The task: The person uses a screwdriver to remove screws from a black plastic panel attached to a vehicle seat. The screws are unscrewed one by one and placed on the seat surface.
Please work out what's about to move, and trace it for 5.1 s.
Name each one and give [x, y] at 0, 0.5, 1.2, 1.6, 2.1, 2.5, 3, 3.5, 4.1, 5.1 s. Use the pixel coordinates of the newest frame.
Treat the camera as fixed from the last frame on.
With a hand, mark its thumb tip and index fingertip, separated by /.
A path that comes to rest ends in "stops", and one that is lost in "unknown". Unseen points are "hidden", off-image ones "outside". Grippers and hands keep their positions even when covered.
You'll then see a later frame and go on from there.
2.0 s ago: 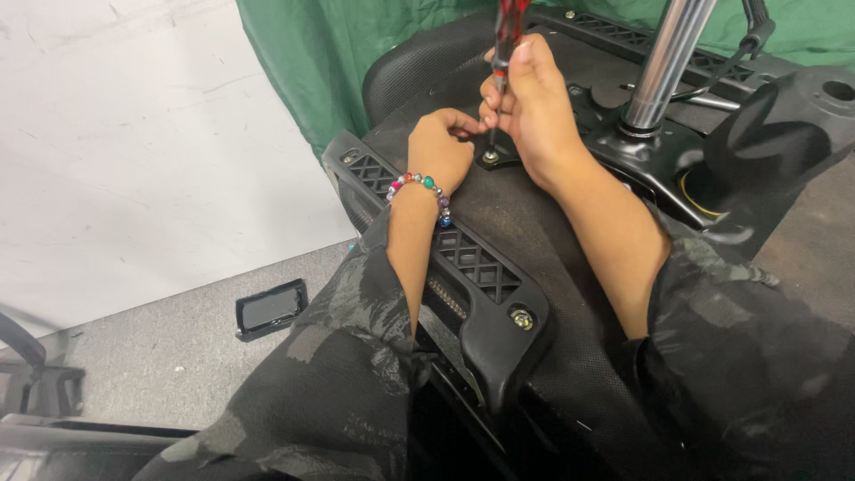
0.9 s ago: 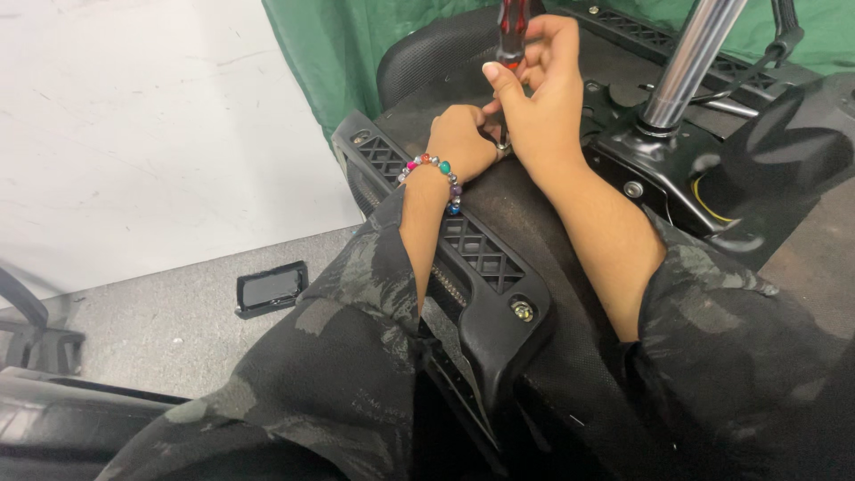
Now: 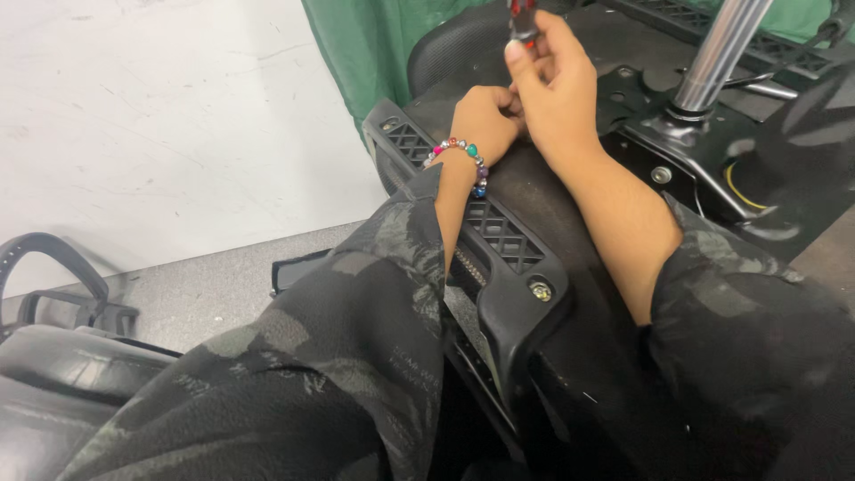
red and black screwdriver: [525, 43] [542, 44] [543, 48] [543, 46] [532, 47] [550, 42] [535, 47] [543, 49] [538, 47] [543, 53]
right hand: [514, 51]/[520, 20] [537, 53]/[545, 30] [529, 59]/[542, 33] [526, 62]/[549, 17] [531, 65]/[541, 18] [534, 68]/[554, 18] [528, 70]/[537, 16] [534, 67]/[547, 11] [532, 68]/[554, 2] [530, 60]/[544, 14]

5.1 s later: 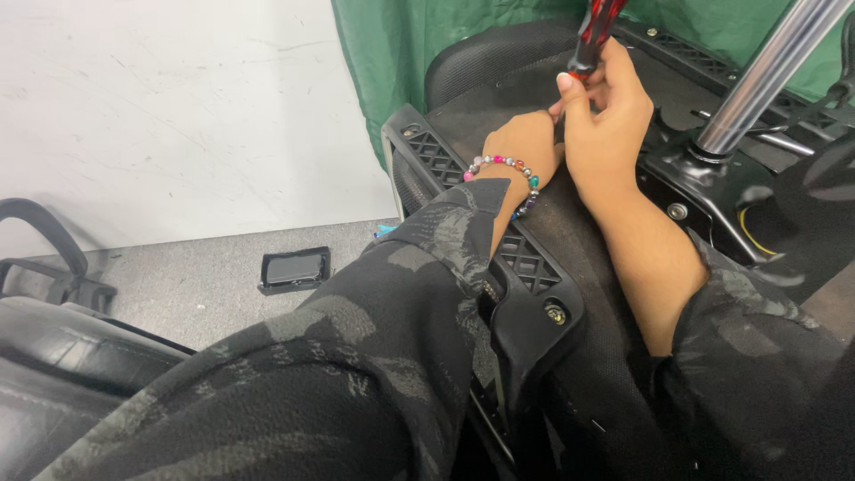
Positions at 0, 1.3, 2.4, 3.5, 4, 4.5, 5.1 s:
red and black screwdriver: [578, 73] [572, 69] [597, 61] [582, 62] [585, 67] [579, 60] [588, 61]
right hand: [565, 79]/[584, 36] [570, 80]/[597, 26] [581, 73]/[624, 30] [578, 73]/[609, 29] [572, 73]/[604, 22] [568, 69]/[602, 24] [574, 73]/[610, 27]

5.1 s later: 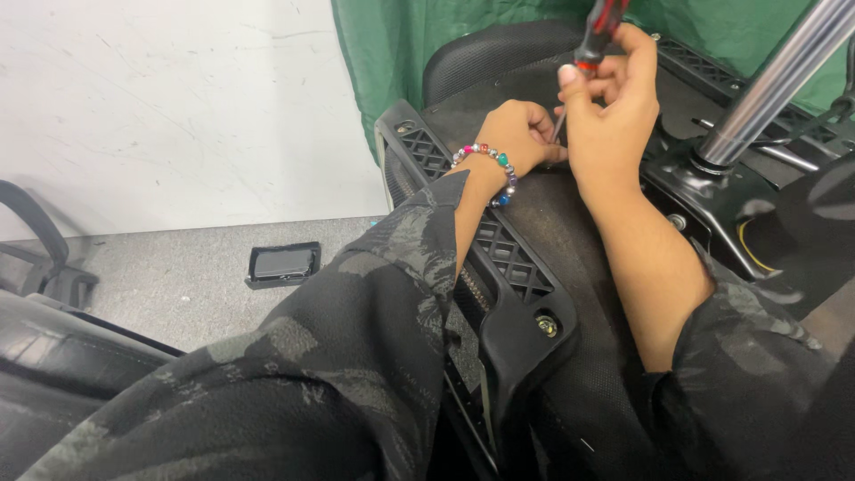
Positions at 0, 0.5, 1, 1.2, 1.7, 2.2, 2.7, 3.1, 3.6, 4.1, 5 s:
left hand: [565, 158]/[546, 146] [563, 149]/[544, 147] [571, 132]/[574, 122] [564, 138]/[560, 130] [566, 138]/[570, 123] [568, 146]/[566, 121] [565, 151]/[557, 134] [561, 153]/[567, 131] [564, 136]/[561, 110] [535, 133]/[548, 130] [565, 155]/[569, 137]
right hand: [571, 75]/[610, 30] [575, 71]/[590, 43] [577, 86]/[612, 21] [557, 88]/[591, 35] [577, 90]/[604, 31] [579, 90]/[597, 36] [568, 100]/[597, 52] [560, 93]/[570, 73] [584, 86]/[577, 69] [581, 84]/[574, 73] [574, 73]/[600, 44]

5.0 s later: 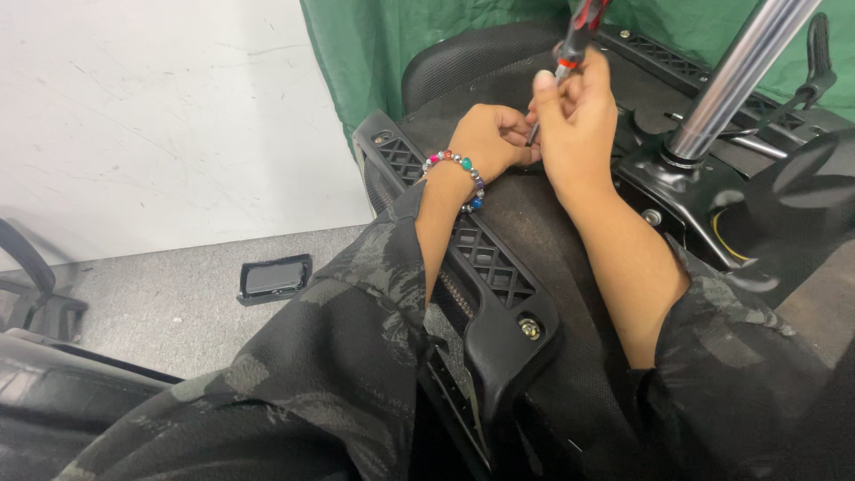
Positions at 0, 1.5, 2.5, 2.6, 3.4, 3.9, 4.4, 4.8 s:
red and black screwdriver: [568, 63] [544, 61] [546, 61] [546, 61] [549, 58] [527, 70] [545, 65] [550, 63]
left hand: [539, 155]/[542, 138] [541, 142]/[543, 119] [539, 143]/[546, 119] [534, 146]/[544, 122] [531, 151]/[541, 119] [526, 148]/[524, 132] [532, 155]/[531, 128] [520, 155]/[525, 115]
right hand: [541, 75]/[564, 46] [535, 84]/[576, 21] [536, 79]/[547, 35] [537, 81]/[549, 37] [539, 80]/[563, 17] [522, 84]/[533, 55] [529, 81]/[568, 42] [537, 82]/[562, 31]

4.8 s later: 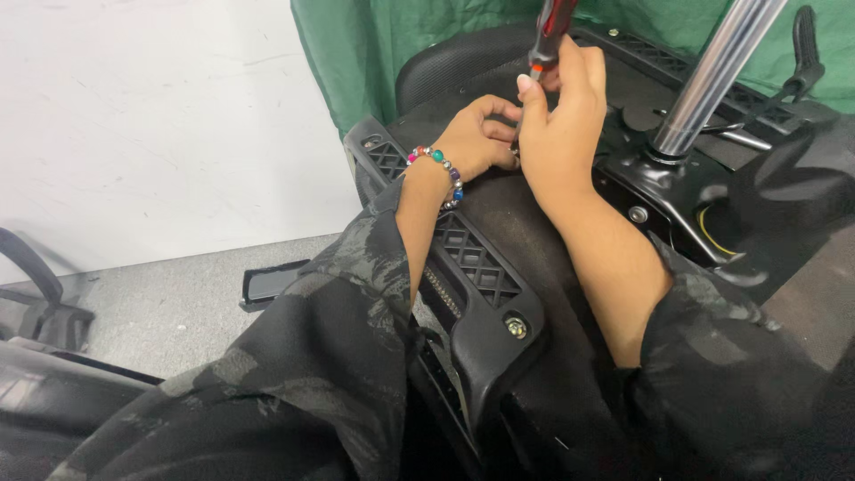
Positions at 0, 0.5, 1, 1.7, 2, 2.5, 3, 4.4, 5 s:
red and black screwdriver: [538, 67] [535, 59] [545, 55] [588, 44] [582, 49] [572, 57] [571, 72] [530, 120] [562, 77]
left hand: [514, 158]/[518, 119] [532, 155]/[523, 126] [508, 135]/[504, 113] [531, 160]/[517, 149] [538, 164]/[515, 152] [532, 159]/[504, 143] [528, 159]/[516, 152] [523, 157]/[507, 140] [527, 155]/[523, 143]
right hand: [527, 86]/[548, 35] [519, 75]/[553, 25] [539, 71]/[564, 12] [579, 63]/[619, 12] [573, 65]/[617, 14] [566, 70]/[609, 18] [536, 75]/[545, 68] [521, 150]/[531, 115] [526, 65]/[556, 62]

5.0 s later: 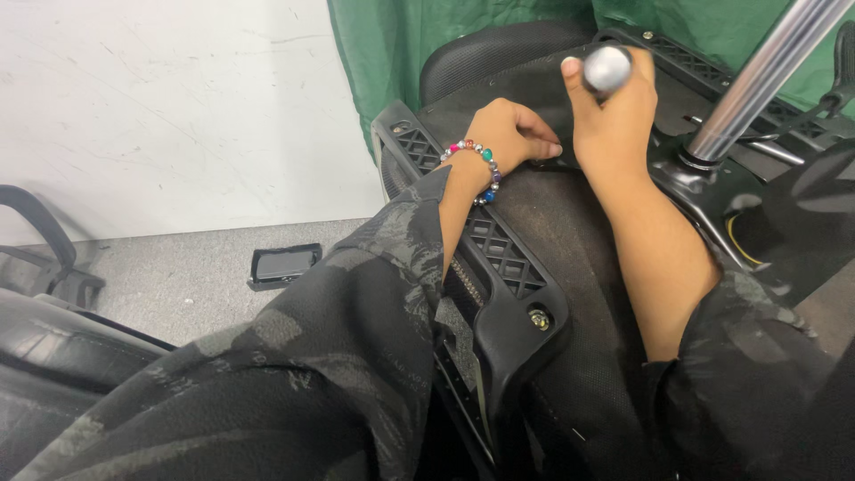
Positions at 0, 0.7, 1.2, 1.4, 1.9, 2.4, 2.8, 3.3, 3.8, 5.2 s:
red and black screwdriver: [601, 75] [620, 61] [593, 53] [593, 58] [570, 59] [569, 62] [573, 59] [586, 48] [660, 32] [610, 57]
silver screw: hidden [546, 140] [545, 137] [547, 140] [538, 159] [540, 154] [541, 150] stops
left hand: [554, 153]/[552, 141] [555, 154]/[547, 141] [556, 151]/[539, 147] [556, 152]/[543, 142] [547, 149]/[541, 142] [559, 160]/[533, 144] [552, 153]/[535, 146] [558, 156]/[559, 137] [560, 160]/[539, 150] [554, 161]/[533, 138]
right hand: [565, 59]/[596, 59] [599, 43]/[620, 33] [580, 70]/[620, 15] [580, 71]/[620, 11] [561, 71]/[586, 21] [561, 66]/[584, 23] [554, 60]/[586, 15] [595, 42]/[576, 33] [644, 34]/[649, 24] [616, 50]/[589, 69]

